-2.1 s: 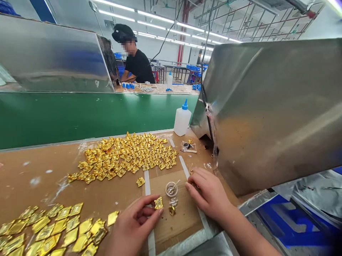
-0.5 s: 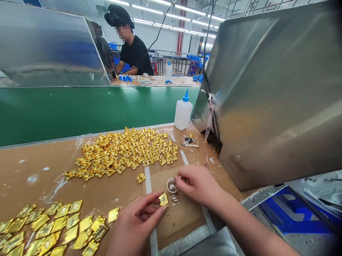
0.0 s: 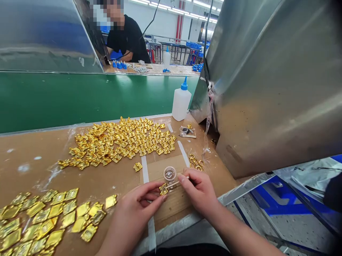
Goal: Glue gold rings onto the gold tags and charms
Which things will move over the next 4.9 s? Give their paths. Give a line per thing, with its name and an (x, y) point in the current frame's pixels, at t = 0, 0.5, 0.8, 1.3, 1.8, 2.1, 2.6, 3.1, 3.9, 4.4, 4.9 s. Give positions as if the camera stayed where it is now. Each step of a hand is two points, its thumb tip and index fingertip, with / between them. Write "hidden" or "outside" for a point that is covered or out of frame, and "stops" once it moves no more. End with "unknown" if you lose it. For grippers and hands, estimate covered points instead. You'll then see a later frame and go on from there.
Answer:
square gold tag: (164, 189) (164, 189) (163, 189) (164, 190) (163, 190) (162, 189) (162, 197) (172, 220) (166, 223) (170, 221) (171, 224)
thin glue applicator stick: (177, 183) (174, 182) (175, 183) (175, 183) (173, 173) stops
gold ring: hidden hidden hidden hidden hidden (194, 165) (193, 185) (191, 215) (185, 228) (180, 226) (176, 228)
left hand: (165, 195)/(164, 184) (165, 196)/(164, 185) (164, 195)/(163, 184) (165, 196)/(164, 185) (166, 196)/(163, 185) (166, 195)/(161, 184) (164, 205)/(161, 188) (172, 234)/(175, 210) (166, 235)/(166, 215) (169, 232)/(173, 216) (171, 234)/(179, 216)
right hand: (179, 176)/(187, 190) (174, 177)/(182, 191) (174, 178)/(184, 192) (174, 177)/(183, 190) (176, 170)/(184, 182) (193, 163)/(193, 167) (194, 187)/(196, 189) (196, 224)/(194, 220) (190, 236)/(192, 232) (182, 226)/(187, 212) (179, 221)/(190, 213)

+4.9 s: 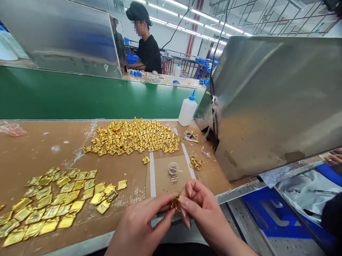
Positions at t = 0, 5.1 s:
square gold tag: (174, 204) (178, 219)
gold ring: (178, 206) (166, 223)
left hand: (173, 211)/(181, 198) (169, 223)/(166, 188)
right hand: (181, 198)/(189, 198) (177, 242)/(169, 211)

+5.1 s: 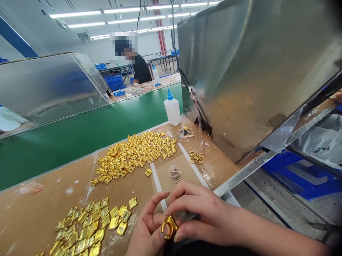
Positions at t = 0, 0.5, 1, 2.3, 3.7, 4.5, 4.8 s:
square gold tag: (171, 225) (172, 202) hidden (134, 173) stops
square gold tag: (133, 203) (133, 203) (133, 203) (159, 186) (168, 190) stops
thin glue applicator stick: (177, 174) (177, 174) (177, 174) (175, 168) (169, 183) (170, 184) (174, 168)
gold ring: (167, 230) (173, 206) hidden hidden hidden hidden hidden
left hand: (170, 229)/(168, 194) (165, 212)/(160, 210) unknown
right hand: (176, 247)/(164, 220) (178, 202)/(176, 220) (176, 214)/(172, 212) (175, 166)/(183, 170) (169, 181)/(178, 186) (173, 178)/(181, 184) (176, 164)/(185, 170)

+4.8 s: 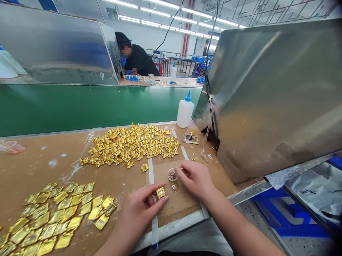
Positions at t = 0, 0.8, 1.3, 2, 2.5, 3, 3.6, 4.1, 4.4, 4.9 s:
square gold tag: (160, 192) (161, 200) (164, 204) (170, 209) (171, 210) (172, 212) (173, 211) (174, 213) (173, 214) (159, 208)
gold ring: hidden (199, 167) (197, 190) (188, 208) (178, 214) (175, 213) (172, 215) (173, 216) (171, 217) (153, 208)
left hand: (165, 196)/(165, 187) (168, 203)/(166, 192) unknown
right hand: (177, 168)/(184, 176) (200, 168)/(199, 173) (199, 191)/(193, 194) (193, 214)/(191, 207) (179, 229)/(180, 219) (174, 223)/(174, 220) (172, 220)/(175, 225) (174, 221)/(175, 224) (170, 222)/(174, 220) (167, 237)/(169, 201)

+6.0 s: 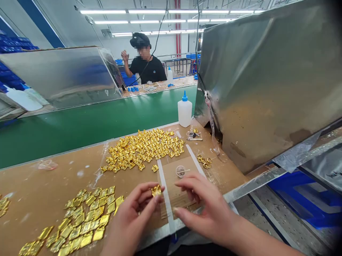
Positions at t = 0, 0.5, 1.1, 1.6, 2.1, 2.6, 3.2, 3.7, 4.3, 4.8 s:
square gold tag: (156, 191) (146, 173) stops
square gold tag: hidden hidden (142, 199) (173, 183) (177, 186) stops
thin glue applicator stick: (184, 171) (184, 171) (185, 171) (182, 169) (187, 179) (184, 180) (184, 184) (187, 170) stops
left hand: (158, 196)/(158, 188) (135, 181)/(134, 178) (145, 199)/(142, 202) (176, 187)/(174, 177) (180, 190)/(177, 185) (181, 190)/(177, 186) (180, 190)/(176, 186) (179, 189)/(177, 183) (178, 191)/(175, 183) (180, 194)/(176, 182)

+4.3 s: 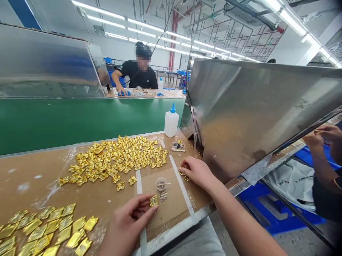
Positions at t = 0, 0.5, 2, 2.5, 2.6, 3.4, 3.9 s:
square gold tag: (154, 201) (156, 201) (160, 210) (160, 210) (160, 212) (154, 230) (152, 231)
gold ring: (182, 171) (185, 172) (164, 217) (161, 215) (162, 217) (148, 239) (148, 240)
left hand: (156, 206)/(154, 197) (158, 210)/(156, 196) (161, 223)/(161, 207) (162, 223)/(161, 211) (160, 226)/(161, 212) (161, 232)/(153, 229) (160, 235)/(152, 229)
right hand: (181, 170)/(183, 169) (186, 169)/(186, 178) (165, 226)/(169, 220) (160, 225)/(166, 221) (159, 223)/(165, 222) outside/(152, 223) (157, 251)/(146, 223)

